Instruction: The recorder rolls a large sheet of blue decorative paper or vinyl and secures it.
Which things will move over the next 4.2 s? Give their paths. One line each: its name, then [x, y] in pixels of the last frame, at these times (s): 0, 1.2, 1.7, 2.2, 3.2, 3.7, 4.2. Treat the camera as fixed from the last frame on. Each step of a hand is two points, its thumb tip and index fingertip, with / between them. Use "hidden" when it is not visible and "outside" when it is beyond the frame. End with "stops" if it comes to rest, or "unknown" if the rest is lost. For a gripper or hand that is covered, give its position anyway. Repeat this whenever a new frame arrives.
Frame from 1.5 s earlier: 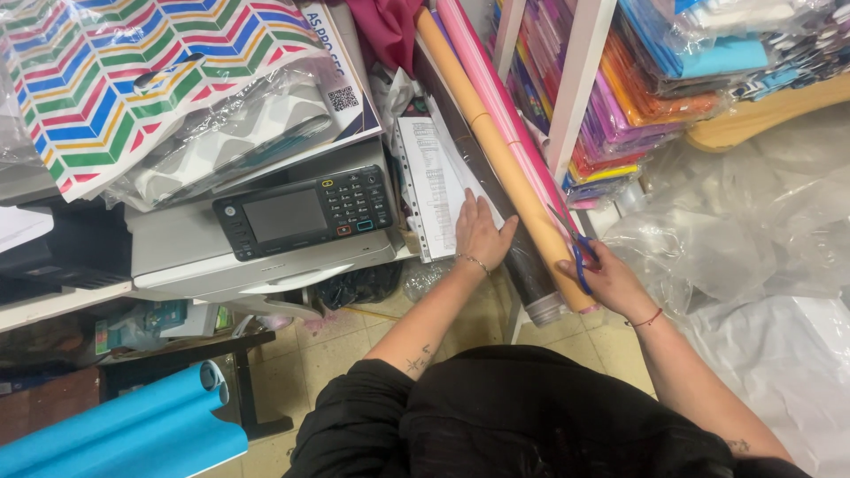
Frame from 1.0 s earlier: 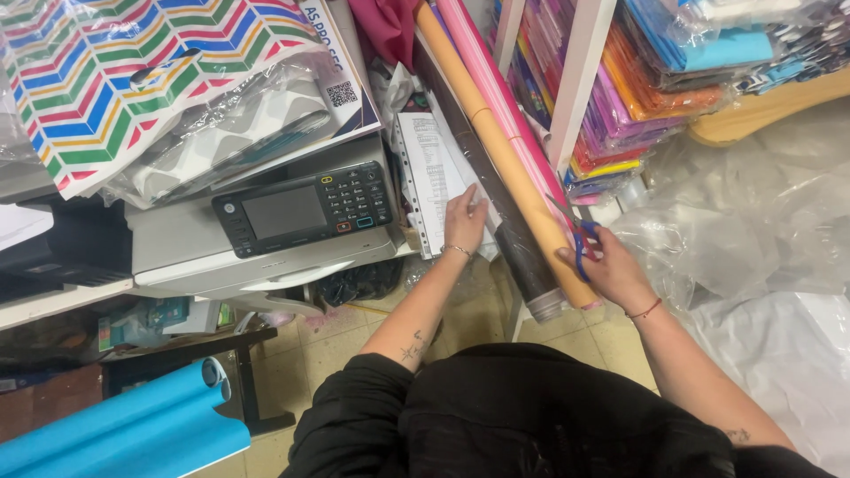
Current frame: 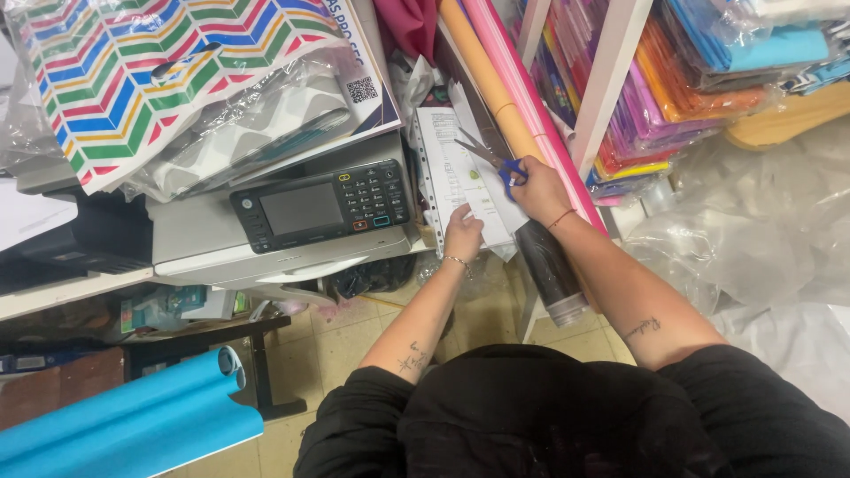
blue-handled scissors: [499, 163] [490, 170] [496, 172] [527, 157] [648, 195] [666, 203] [641, 223]
white printed timeline sheet: [481, 179] [480, 186] [468, 196] [479, 194] [520, 189] [523, 195] [498, 227]
left hand: [481, 220]/[472, 203] [474, 220]/[477, 203] [431, 235]/[433, 221] [430, 233]/[430, 220] [439, 249]/[441, 230] [434, 245]/[432, 234] [403, 295]/[399, 283]
right hand: [511, 187]/[517, 175] [507, 191]/[514, 173] [510, 190]/[518, 174] [541, 176]/[549, 160] [621, 201]/[641, 200] [632, 204]/[650, 204] [603, 232]/[624, 226]

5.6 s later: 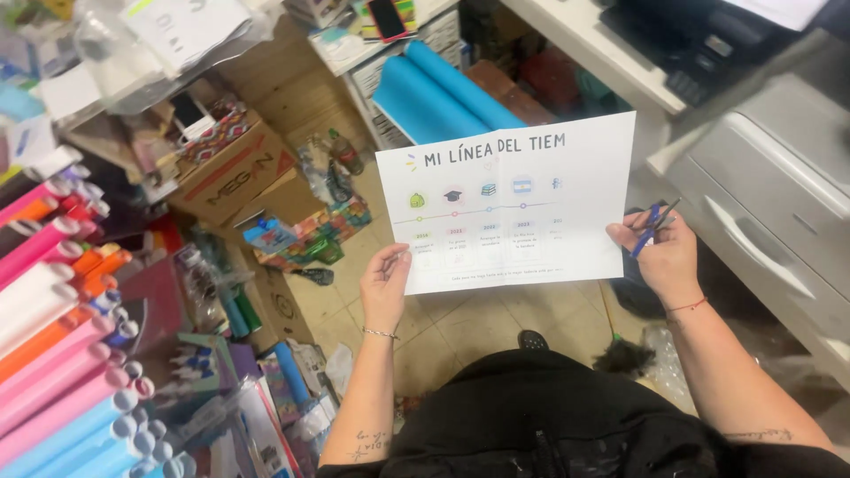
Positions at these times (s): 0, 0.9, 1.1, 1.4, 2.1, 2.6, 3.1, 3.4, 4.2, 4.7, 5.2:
blue-handled scissors: [651, 226] [443, 142] [431, 153] [417, 161] [393, 191] [441, 217] [427, 240] [426, 239] [416, 252] [407, 259] [388, 234]
white printed timeline sheet: [505, 206] [393, 251] [374, 267] [365, 271] [364, 267] [336, 303] [348, 296] [345, 297] [363, 305] [370, 307] [335, 268]
left hand: [406, 258]/[403, 247] [309, 316]/[310, 318] [293, 336]/[295, 336] [285, 348]/[291, 343] [354, 296]/[327, 281] [283, 322]/[277, 321] [292, 314]/[290, 311] [290, 311]/[289, 307] [322, 297]/[320, 297] [333, 294]/[331, 294] [296, 257]/[270, 231]
right hand: [614, 231]/[636, 228] [438, 163]/[431, 179] [431, 185]/[434, 187] [415, 201]/[421, 181] [403, 221]/[399, 204] [460, 232]/[463, 225] [464, 258]/[476, 238] [459, 257]/[481, 240] [446, 267]/[452, 257] [433, 268]/[442, 262] [418, 239]/[423, 236]

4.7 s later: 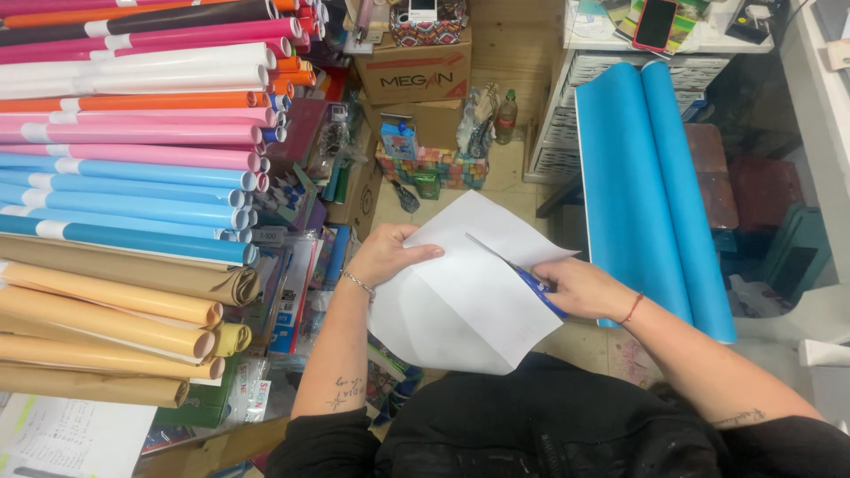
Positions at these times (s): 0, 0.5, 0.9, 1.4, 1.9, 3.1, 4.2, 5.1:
blue-handled scissors: [523, 275] [526, 243] [556, 184] [579, 85] [559, 10] outside outside outside
white printed timeline sheet: [458, 285] [467, 241] [519, 180] [565, 108] [550, 25] outside outside outside
white paper strip: hidden hidden hidden [564, 10] outside outside outside outside
large blue paper sheet: [644, 199] [644, 199] [644, 199] [644, 199] [644, 199] [644, 199] [644, 199] [634, 245]
left hand: [439, 252]/[435, 248] [440, 205]/[438, 168] [482, 143]/[512, 118] [515, 59]/[535, 30] outside outside outside [591, 166]/[588, 174]
right hand: [532, 294]/[543, 294] [539, 260]/[545, 260] [578, 205]/[583, 204] [590, 109]/[598, 108] [576, 39]/[582, 39] outside [575, 115]/[582, 120] [646, 215]/[666, 205]

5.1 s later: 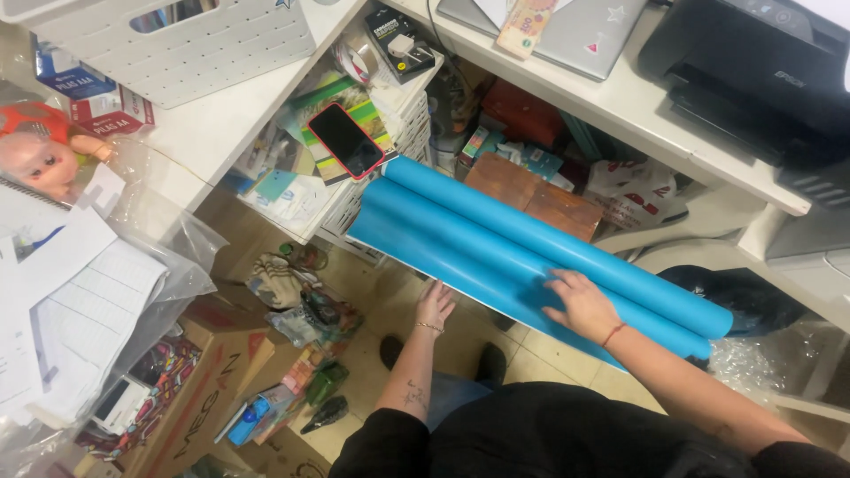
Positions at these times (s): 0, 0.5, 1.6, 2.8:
large blue paper sheet: [525, 272] [519, 275] [534, 241] [574, 281]
left hand: [438, 279]/[438, 276] [447, 282]/[447, 285] [467, 262]/[469, 238] [497, 244]/[480, 223]
right hand: [547, 310]/[548, 285] [475, 313]/[476, 301] [527, 244]/[539, 247] outside

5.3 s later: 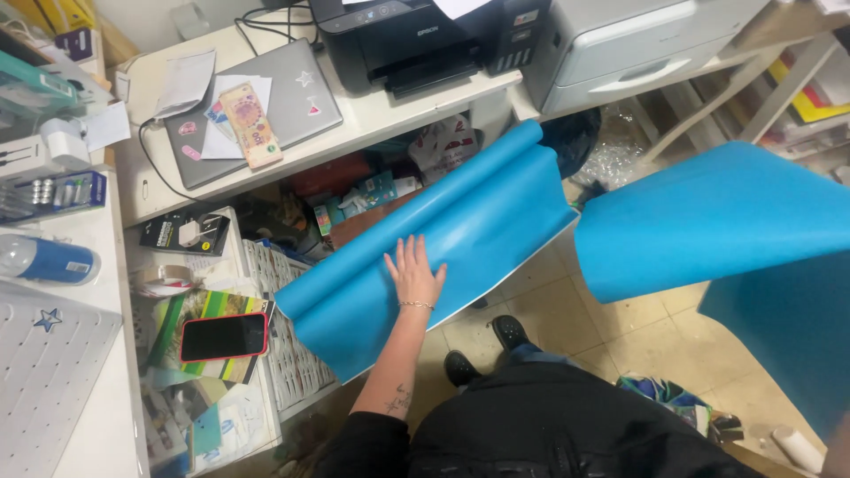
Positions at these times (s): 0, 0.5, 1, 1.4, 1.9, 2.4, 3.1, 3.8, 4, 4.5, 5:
left hand: [442, 265]/[416, 234] [580, 291]/[552, 228] [789, 137]/[776, 131] outside outside outside outside outside outside outside outside

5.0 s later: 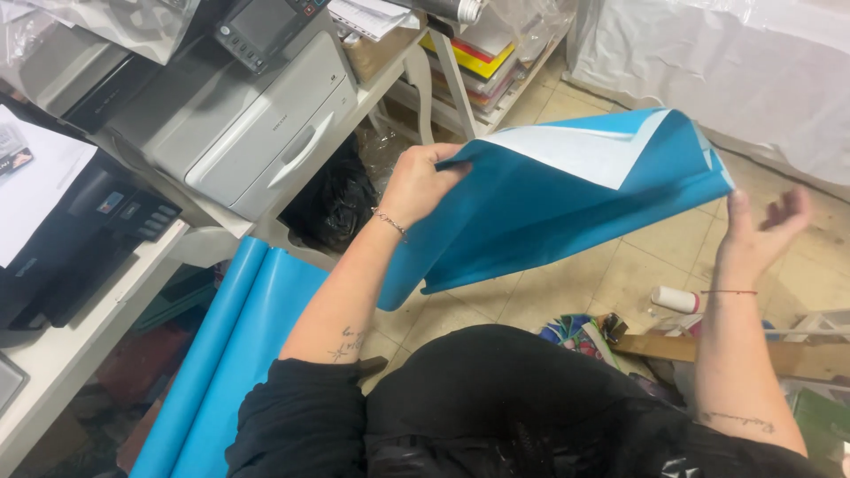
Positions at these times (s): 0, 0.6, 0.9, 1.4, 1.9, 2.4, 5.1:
large blue paper sheet: [558, 199] [531, 128] [507, 131] [513, 144] [517, 148] [490, 161] [506, 189]
left hand: [467, 170]/[473, 154] [381, 112]/[379, 99] [348, 120]/[342, 100] [352, 123]/[351, 95] [360, 116]/[347, 95] [345, 130]/[336, 117] [191, 128]/[174, 105]
right hand: [735, 193]/[796, 186] [586, 186]/[601, 172] [650, 181]/[652, 163] [673, 203]/[685, 164] [681, 201]/[688, 179] [659, 209]/[666, 185] unknown

